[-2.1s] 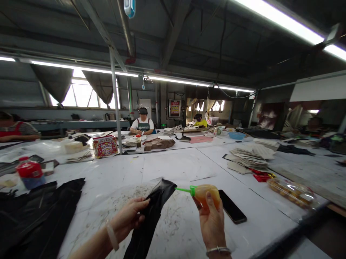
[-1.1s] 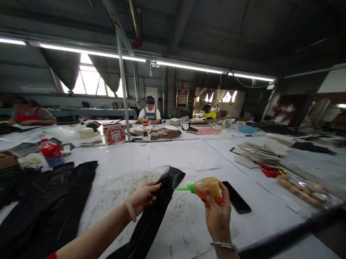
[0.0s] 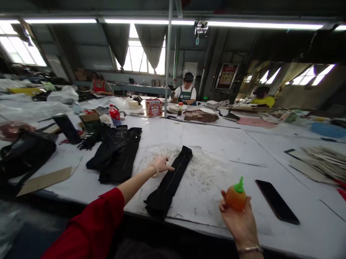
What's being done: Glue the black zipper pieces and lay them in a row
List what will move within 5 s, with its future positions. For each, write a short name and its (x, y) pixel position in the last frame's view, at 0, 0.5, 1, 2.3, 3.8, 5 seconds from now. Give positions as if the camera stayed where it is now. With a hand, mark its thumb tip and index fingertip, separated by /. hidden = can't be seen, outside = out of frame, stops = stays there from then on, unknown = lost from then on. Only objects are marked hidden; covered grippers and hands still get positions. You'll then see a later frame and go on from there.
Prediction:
glue squeeze bottle with green nozzle: (236, 197) (218, 194) (226, 189) stops
black zipper piece: (170, 182) (170, 184) (178, 178) (193, 181) (186, 186) (182, 189)
left hand: (174, 170)/(168, 161) (173, 186)/(168, 179) (181, 176)/(181, 180) (202, 202)/(203, 196) (193, 205)/(193, 200) (185, 202)/(187, 195)
right hand: (246, 192)/(232, 189) (224, 191)/(212, 187) (221, 189)/(229, 186) (211, 203)/(212, 201) (186, 197)/(188, 193) (219, 191)/(225, 182)

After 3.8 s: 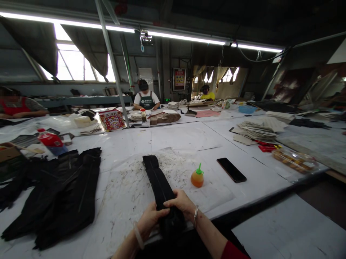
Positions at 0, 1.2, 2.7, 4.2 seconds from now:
glue squeeze bottle with green nozzle: (197, 178) (195, 178) (177, 177) (182, 179)
black zipper piece: (162, 193) (159, 198) (153, 202) (154, 200)
left hand: (171, 209)/(172, 203) (165, 210)/(166, 201) (156, 211)/(162, 203) (155, 207)/(160, 201)
right hand: (165, 204)/(166, 198) (192, 183)/(195, 173) (177, 180)/(177, 164) (182, 179)/(180, 167)

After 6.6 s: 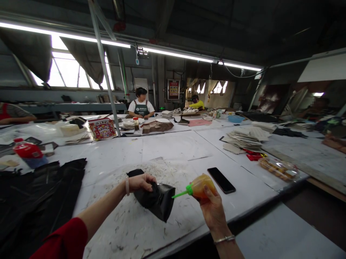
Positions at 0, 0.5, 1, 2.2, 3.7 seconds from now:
glue squeeze bottle with green nozzle: (201, 187) (203, 190) (201, 193) (212, 176) (198, 186)
black zipper piece: (152, 196) (152, 194) (154, 187) (155, 184) (144, 199)
left hand: (153, 191)/(154, 188) (153, 188)/(154, 185) (156, 181)/(156, 178) (163, 169)/(158, 171) (158, 165)/(153, 168)
right hand: (205, 184)/(204, 177) (205, 188)/(205, 176) (204, 191)/(202, 180) (216, 174)/(217, 171) (204, 177)/(196, 178)

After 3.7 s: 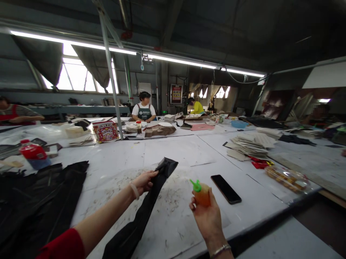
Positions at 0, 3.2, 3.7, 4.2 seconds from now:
glue squeeze bottle with green nozzle: (202, 195) (186, 197) stops
black zipper piece: (146, 207) (45, 206) (0, 224) (0, 224)
black zipper piece: hidden (62, 209) (61, 206) (130, 222)
left hand: (161, 171)/(156, 174) (38, 214)/(15, 220) (69, 203)/(67, 197) unknown

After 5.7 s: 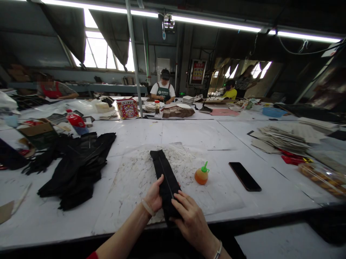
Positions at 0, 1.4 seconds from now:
black zipper piece: (166, 183) (176, 181)
left hand: (165, 176)/(176, 181) (184, 192)/(185, 186)
right hand: (177, 213)/(170, 204) (193, 197)/(194, 190)

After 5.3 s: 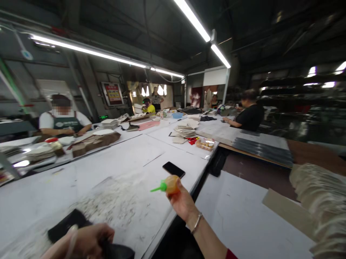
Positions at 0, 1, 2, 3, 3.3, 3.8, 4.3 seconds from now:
glue squeeze bottle with green nozzle: (171, 186) (117, 201) (107, 202) (110, 203) (115, 202) (122, 201) (129, 198)
right hand: (177, 179)/(171, 180) (121, 206)/(125, 183) (111, 207)/(111, 187) (113, 204)/(112, 190) (119, 202)/(116, 189) (127, 199)/(123, 189) (135, 194)/(131, 191)

